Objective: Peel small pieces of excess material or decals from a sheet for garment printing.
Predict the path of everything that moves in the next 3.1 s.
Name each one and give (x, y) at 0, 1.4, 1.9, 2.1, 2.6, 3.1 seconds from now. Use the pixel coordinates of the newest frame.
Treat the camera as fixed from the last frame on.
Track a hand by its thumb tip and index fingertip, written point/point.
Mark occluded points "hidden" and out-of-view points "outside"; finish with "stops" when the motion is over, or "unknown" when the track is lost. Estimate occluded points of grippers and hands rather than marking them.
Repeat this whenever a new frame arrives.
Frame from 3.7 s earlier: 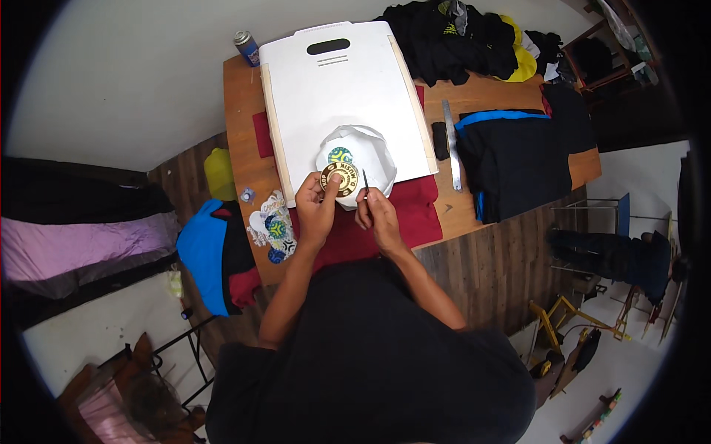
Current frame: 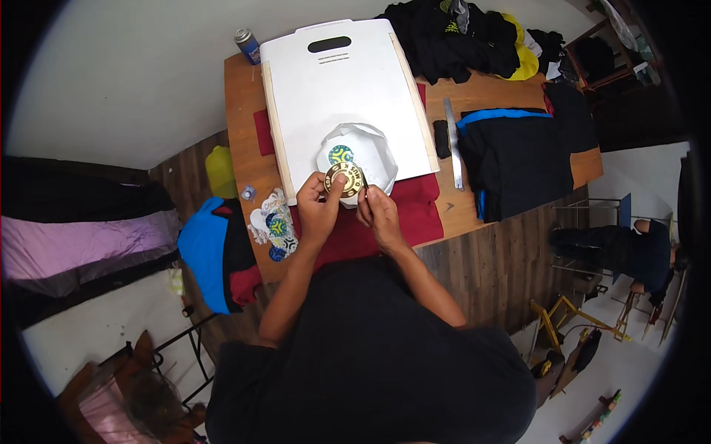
red-handled thread snips: (366, 192) (367, 192) (367, 192) (367, 192) (368, 190) (375, 182)

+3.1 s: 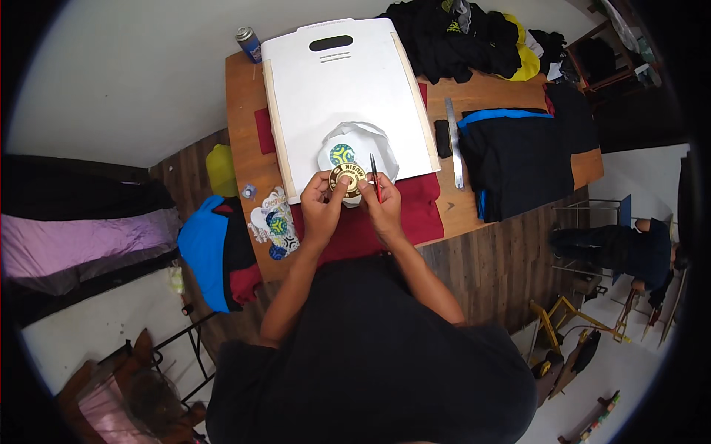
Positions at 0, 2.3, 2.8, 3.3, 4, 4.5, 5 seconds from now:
right hand: (358, 177)/(359, 178) (372, 183)/(361, 199) unknown

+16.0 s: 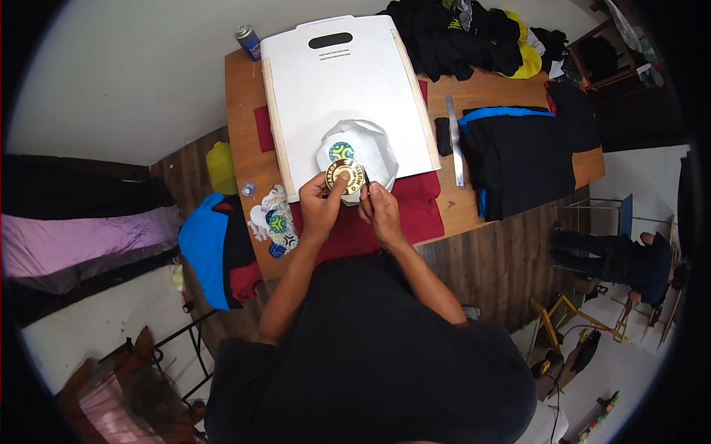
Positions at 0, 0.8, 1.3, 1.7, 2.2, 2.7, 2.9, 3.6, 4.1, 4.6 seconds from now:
round brown and gold emblem patch: hidden (345, 177) (347, 176) (347, 176) (346, 176) (347, 176) (347, 177) (346, 182) (354, 186) (361, 184)
red-handled thread snips: hidden (369, 187) (369, 186) (370, 186) (370, 186) (369, 187) (369, 187) (373, 189) (377, 192) (383, 190)

